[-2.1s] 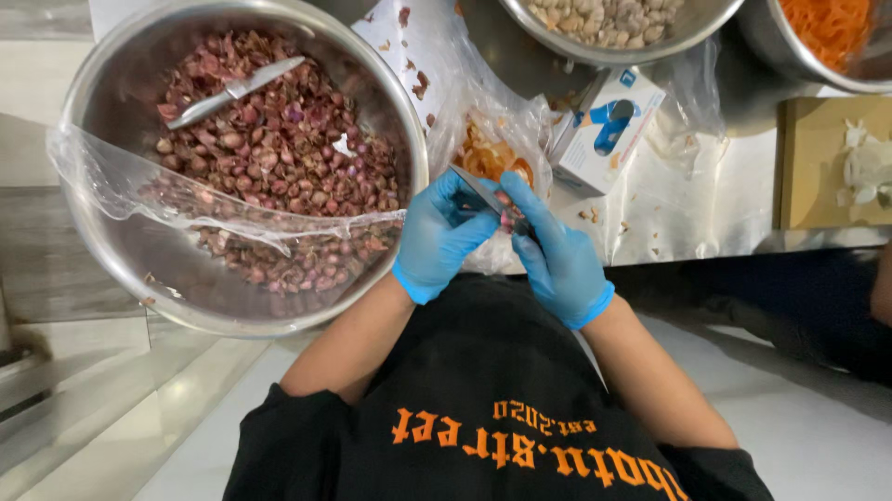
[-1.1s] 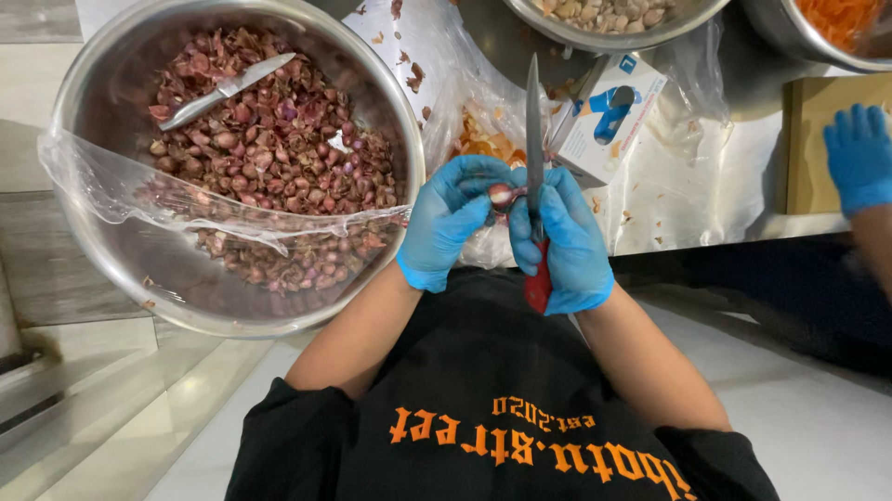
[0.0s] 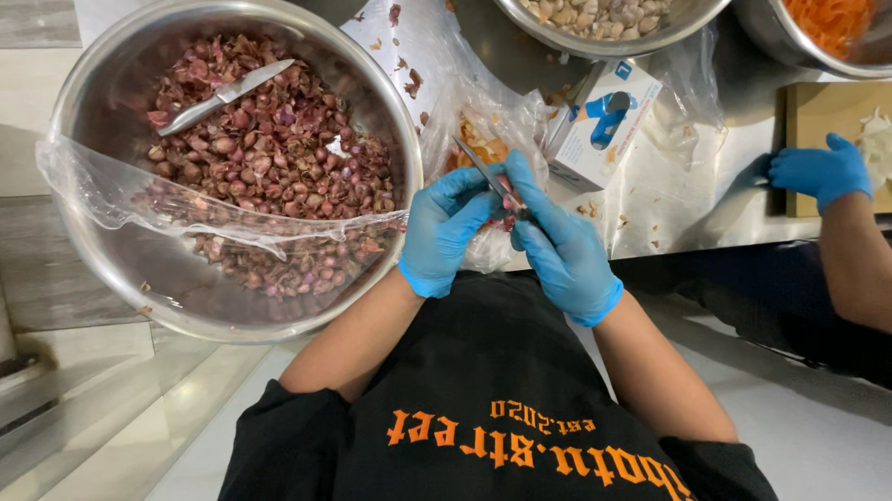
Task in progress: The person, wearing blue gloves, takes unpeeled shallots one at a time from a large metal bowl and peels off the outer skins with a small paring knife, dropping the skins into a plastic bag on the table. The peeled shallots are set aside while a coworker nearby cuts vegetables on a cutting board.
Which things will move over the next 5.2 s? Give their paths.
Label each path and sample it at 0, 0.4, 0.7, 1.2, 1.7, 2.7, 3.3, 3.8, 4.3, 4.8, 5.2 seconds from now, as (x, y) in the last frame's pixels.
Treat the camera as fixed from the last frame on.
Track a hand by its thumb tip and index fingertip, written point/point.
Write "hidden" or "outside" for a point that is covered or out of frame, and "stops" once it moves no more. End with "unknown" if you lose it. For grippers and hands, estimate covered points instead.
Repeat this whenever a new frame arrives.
red-handled knife: (507, 199) (522, 195) (503, 203) (520, 205) (505, 207) (502, 208) (499, 205) (517, 213) (529, 207) (511, 202) (502, 210)
right hand: (529, 233)/(523, 167) (529, 216)/(521, 166) (518, 234)/(511, 168) (528, 217)/(508, 188) (522, 235)/(518, 171) (522, 241)/(522, 167) (511, 235)/(506, 177) (523, 228)/(513, 185) (542, 208)/(511, 190) (516, 236)/(521, 168) (514, 242)/(510, 178)

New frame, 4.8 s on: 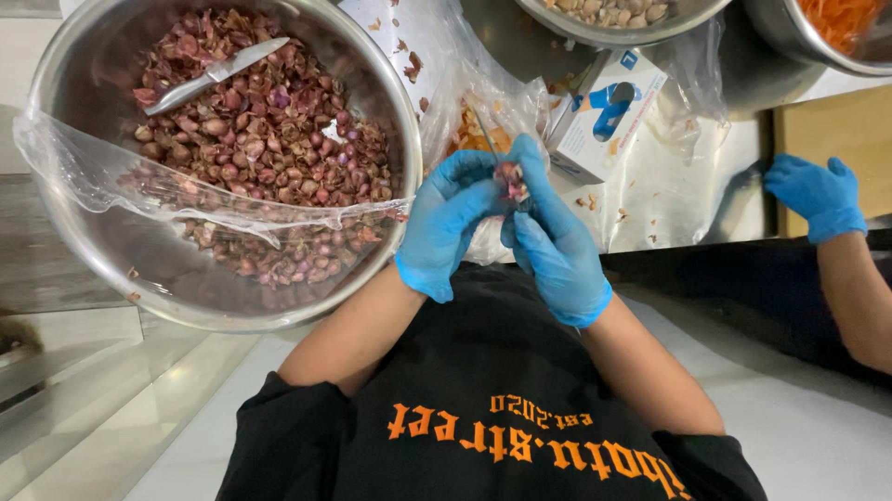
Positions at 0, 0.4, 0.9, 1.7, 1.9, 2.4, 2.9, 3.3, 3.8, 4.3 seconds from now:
red-handled knife: (513, 192) (504, 201) (520, 194) (526, 191) (511, 196) (502, 200) (517, 192) (505, 198) (531, 199) (518, 202)
small purple shallot: (509, 178) (501, 184) (492, 186) (497, 184) (499, 184) (496, 190) (496, 177) (498, 188) (499, 187) (496, 173)
right hand: (517, 227)/(525, 157) (516, 234)/(513, 167) (528, 212)/(507, 177) (532, 209)/(524, 154) (525, 229)/(541, 143) (513, 222)/(514, 166) (523, 221)/(523, 160) (514, 225)/(514, 169) (548, 205)/(518, 182) (526, 228)/(545, 146)

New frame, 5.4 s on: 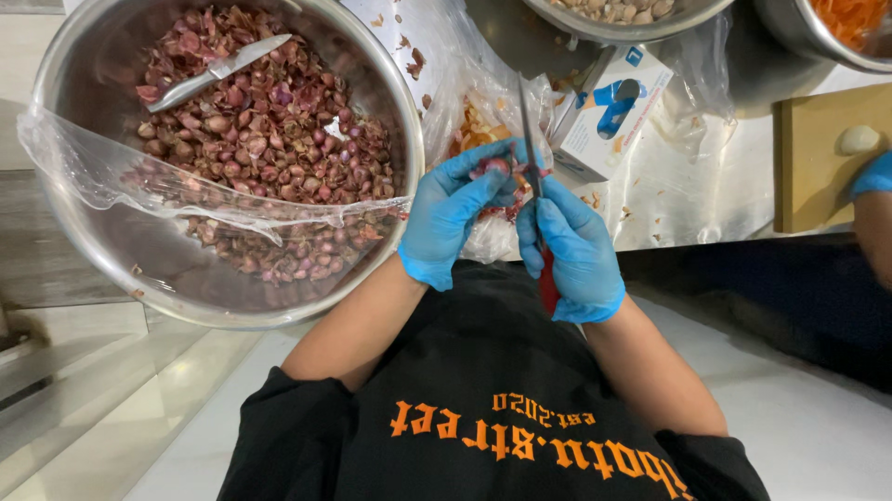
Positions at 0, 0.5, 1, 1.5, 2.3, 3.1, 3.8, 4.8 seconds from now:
red-handled knife: (537, 195) (510, 193) (510, 195) (537, 193) (506, 207) (493, 202) (503, 183) (504, 187)
small purple shallot: (496, 170) (503, 181) (503, 180) (496, 178) (494, 183) (487, 193) hidden hidden
left hand: (496, 177)/(504, 143) (494, 185)/(497, 167) (492, 185)/(495, 163) (498, 184)/(502, 149) (493, 187)/(492, 165) (490, 185)/(484, 177) unknown
right hand: (543, 203)/(526, 160) (525, 225)/(523, 157) (521, 226)/(521, 157) (548, 198)/(523, 179) (510, 231)/(513, 169) (504, 227)/(503, 172) (512, 219)/(506, 167) (509, 212)/(507, 170)

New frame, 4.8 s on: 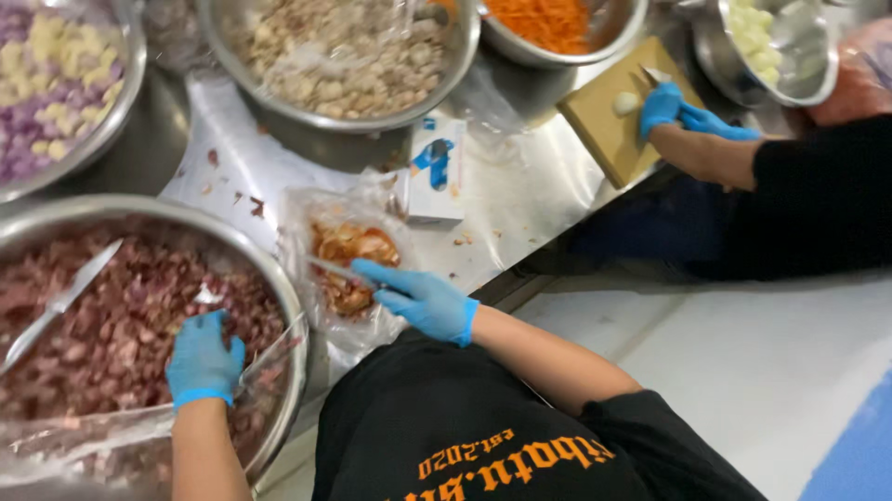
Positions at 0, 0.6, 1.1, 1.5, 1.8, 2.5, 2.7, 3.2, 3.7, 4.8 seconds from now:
red-handled knife: (365, 281) (375, 263) (379, 248) (367, 255) (369, 256) (393, 230) (392, 235) (395, 240) (371, 253) (394, 247)
small purple shallot: hidden hidden (298, 241) (361, 246) (365, 245) (375, 237) (370, 241) (359, 233) (367, 248) (354, 243)
left hand: (243, 335)/(225, 312) (238, 307)/(215, 301) (296, 256)/(273, 224) (352, 248)/(340, 227) (354, 252)/(349, 234) (371, 251)/(362, 229) (373, 254)/(363, 231) (350, 243)/(353, 222) (357, 251)/(356, 233) (357, 254)/(351, 225)
right hand: (379, 300)/(362, 266) (386, 281)/(370, 246) (389, 251)/(364, 212) (392, 271)/(355, 211) (398, 270)/(357, 218) (402, 240)/(380, 224) (402, 237)/(378, 232) (403, 259)/(378, 194) (391, 267)/(357, 223) (405, 235)/(374, 230)

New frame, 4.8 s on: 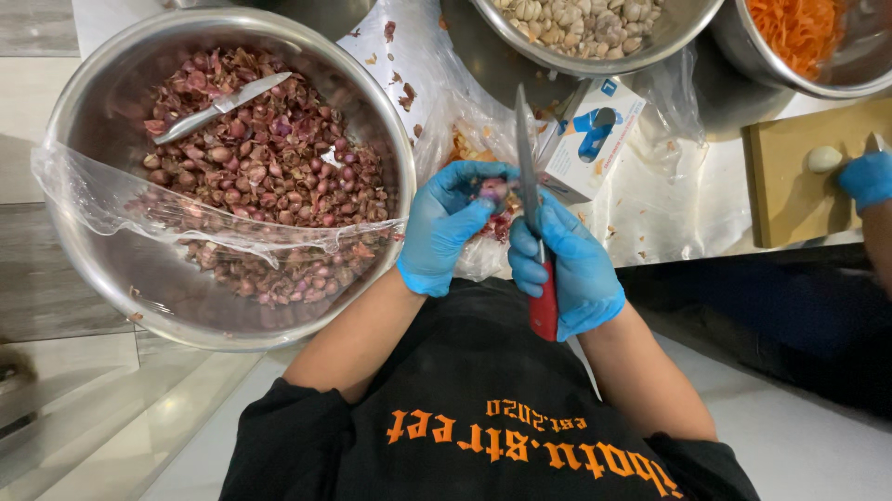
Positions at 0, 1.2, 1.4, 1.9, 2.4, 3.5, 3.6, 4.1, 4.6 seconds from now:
red-handled knife: (531, 213) (509, 214) (508, 208) (535, 210) (511, 206) (531, 219) (531, 221) (536, 221) (547, 222)
small purple shallot: (492, 191) (498, 200) (495, 205) (506, 190) (507, 204) (504, 196) (505, 197) (517, 196) (512, 208)
left hand: (491, 202)/(498, 171) (502, 217)/(494, 181) (504, 223)/(495, 189) (494, 200)/(496, 172) (503, 212)/(493, 189) (494, 201)/(504, 179) (490, 202)/(502, 184) (508, 208)/(503, 198) (509, 219)/(521, 200)
right hand: (550, 208)/(519, 187) (521, 246)/(521, 179) (520, 239)/(513, 189) (540, 221)/(530, 174) (521, 230)/(517, 181) (549, 211)/(518, 198) (546, 213)/(516, 200) (541, 228)/(530, 185) (563, 220)/(528, 197)

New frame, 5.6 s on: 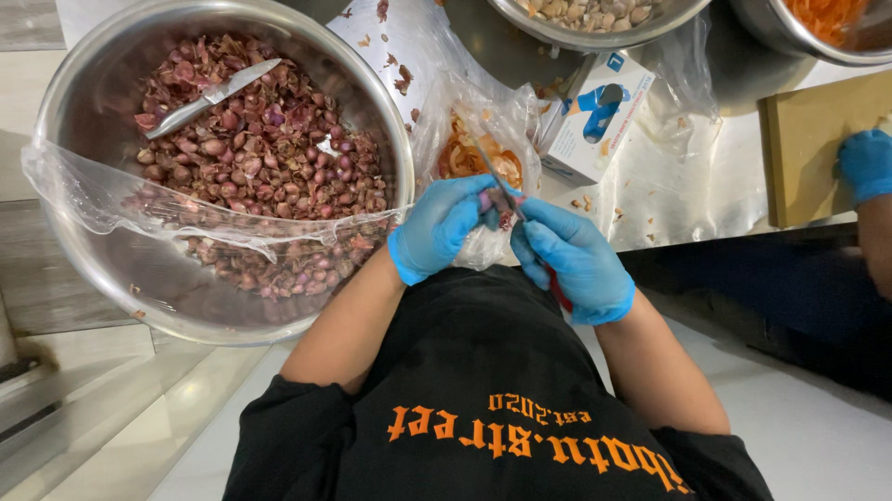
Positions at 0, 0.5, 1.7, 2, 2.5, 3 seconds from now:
red-handled knife: (519, 213) (519, 210) (507, 219) (521, 225) (512, 219) (540, 208)
small purple shallot: (491, 202) (494, 199) (510, 215) (502, 218) (509, 214) (494, 212)
left hand: (488, 201)/(513, 196) (494, 203)/(498, 197) (504, 225)/(512, 219) (497, 217)/(525, 217) (497, 214)/(514, 215) (493, 203)/(491, 225)
right hand: (534, 227)/(508, 196) (535, 229)/(512, 188) (520, 243)/(509, 185) (538, 237)/(506, 203) (520, 242)/(506, 190) (548, 211)/(514, 188)

